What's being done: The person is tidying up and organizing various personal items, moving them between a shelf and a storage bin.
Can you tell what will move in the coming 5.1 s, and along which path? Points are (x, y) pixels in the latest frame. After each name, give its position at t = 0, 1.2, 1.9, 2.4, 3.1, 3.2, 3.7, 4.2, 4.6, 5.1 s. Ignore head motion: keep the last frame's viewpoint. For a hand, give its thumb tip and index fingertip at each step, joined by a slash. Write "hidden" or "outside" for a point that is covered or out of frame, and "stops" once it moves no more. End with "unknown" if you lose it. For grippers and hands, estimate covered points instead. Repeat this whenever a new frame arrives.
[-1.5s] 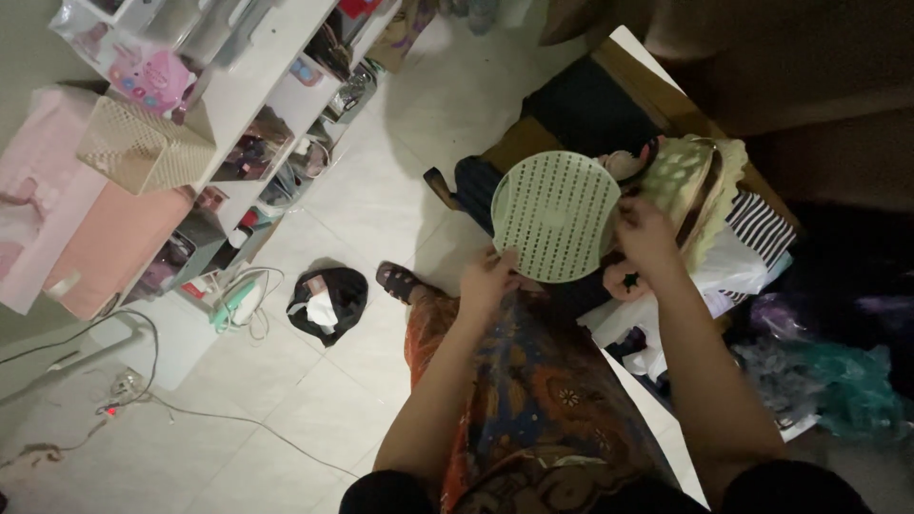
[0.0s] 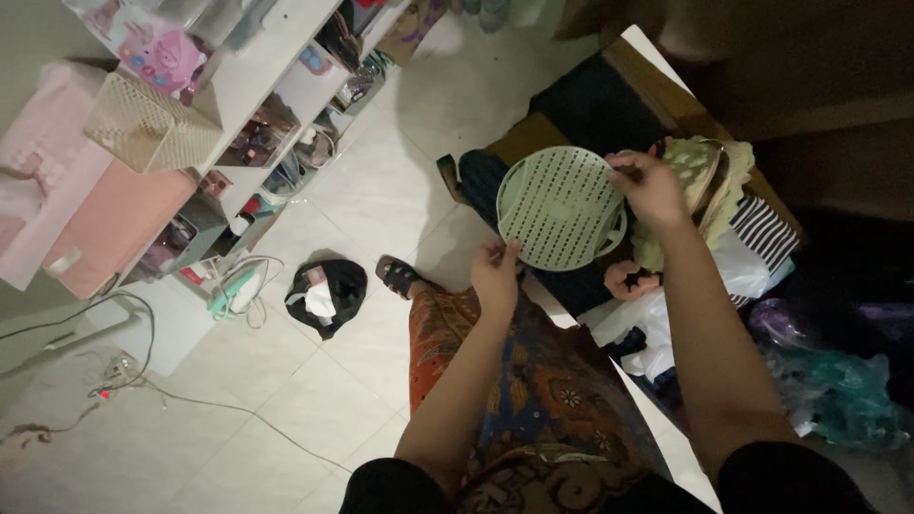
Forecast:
left hand: (513, 240)/(505, 244) (535, 262)/(506, 234) (521, 252)/(508, 241) (526, 254)/(503, 219) (532, 258)/(501, 214) (532, 258)/(501, 214) (523, 249)/(495, 212) (519, 247)/(493, 215) (544, 152)/(529, 122) (551, 153)/(531, 137)
right hand: (609, 175)/(610, 165) (600, 174)/(592, 156) (583, 195)/(599, 164) (588, 196)/(615, 178) (589, 201)/(590, 159) (587, 201)/(588, 160) (571, 150)/(590, 140) (570, 144)/(573, 146) stops

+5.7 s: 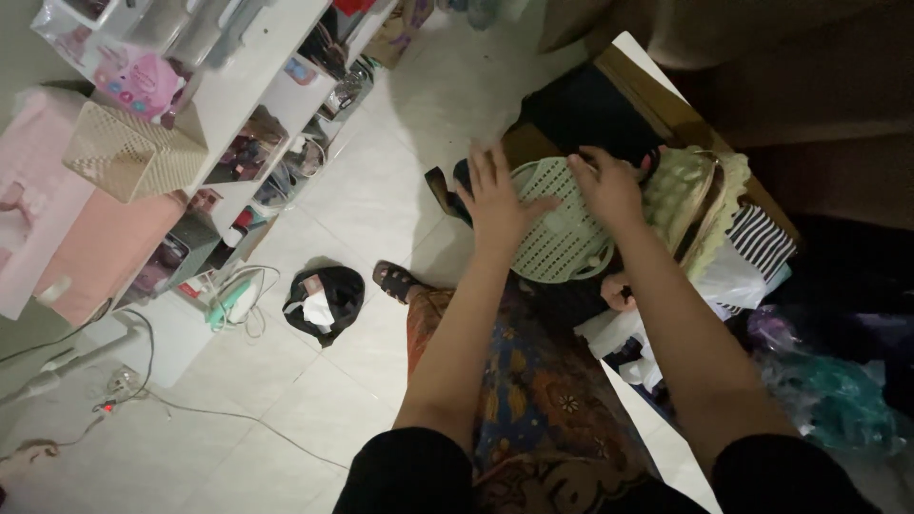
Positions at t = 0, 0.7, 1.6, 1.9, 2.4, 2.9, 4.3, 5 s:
round green basket with perforated lid: (557, 221) (542, 224) (292, 328) (200, 398) (121, 447) (123, 442) (68, 322) (49, 340)
left hand: (558, 208)/(496, 141) (526, 252)/(492, 223) (290, 327)/(285, 307) (218, 394)/(233, 386) (191, 449)/(196, 442) (190, 435)/(205, 429) (116, 323)/(117, 321) (180, 316)/(195, 326)
right hand: (569, 158)/(584, 148) (585, 249)/(581, 241) (399, 290)/(401, 273) (278, 320)/(279, 302) (164, 369)/(167, 350) (140, 368)/(156, 352) (196, 319)/(202, 313) (205, 316)/(215, 309)

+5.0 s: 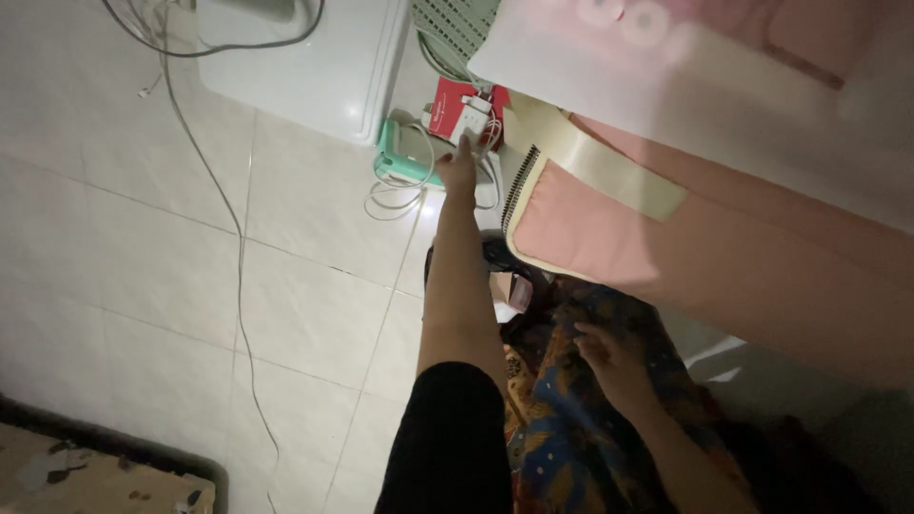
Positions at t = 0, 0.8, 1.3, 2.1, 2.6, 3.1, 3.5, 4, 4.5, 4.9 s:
cream rectangular plastic basket: outside outside outside (802, 487) (368, 277) (402, 58) outside outside stops
left hand: (466, 138)/(445, 151) (482, 202)/(460, 189) (482, 301)/(482, 289) outside/(610, 474) (345, 371)/(350, 343) (389, 126)/(394, 113) (442, 59)/(430, 55) (431, 182)/(435, 184) (334, 410)/(349, 383) outside
right hand: (580, 344)/(577, 329) (595, 355)/(592, 338) outside outside outside/(496, 461) (646, 456)/(639, 412) (610, 429)/(599, 395) (605, 458)/(594, 417) outside outside

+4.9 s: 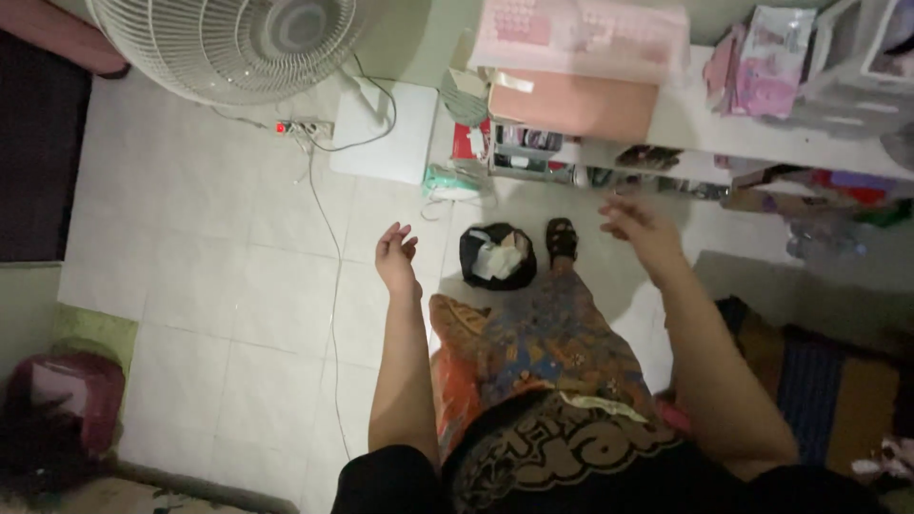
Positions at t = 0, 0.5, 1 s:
left hand: (397, 233)/(398, 224) (438, 221)/(440, 209) (504, 220)/(505, 206)
right hand: (617, 210)/(609, 203) (675, 251)/(673, 238) (696, 287)/(694, 266)

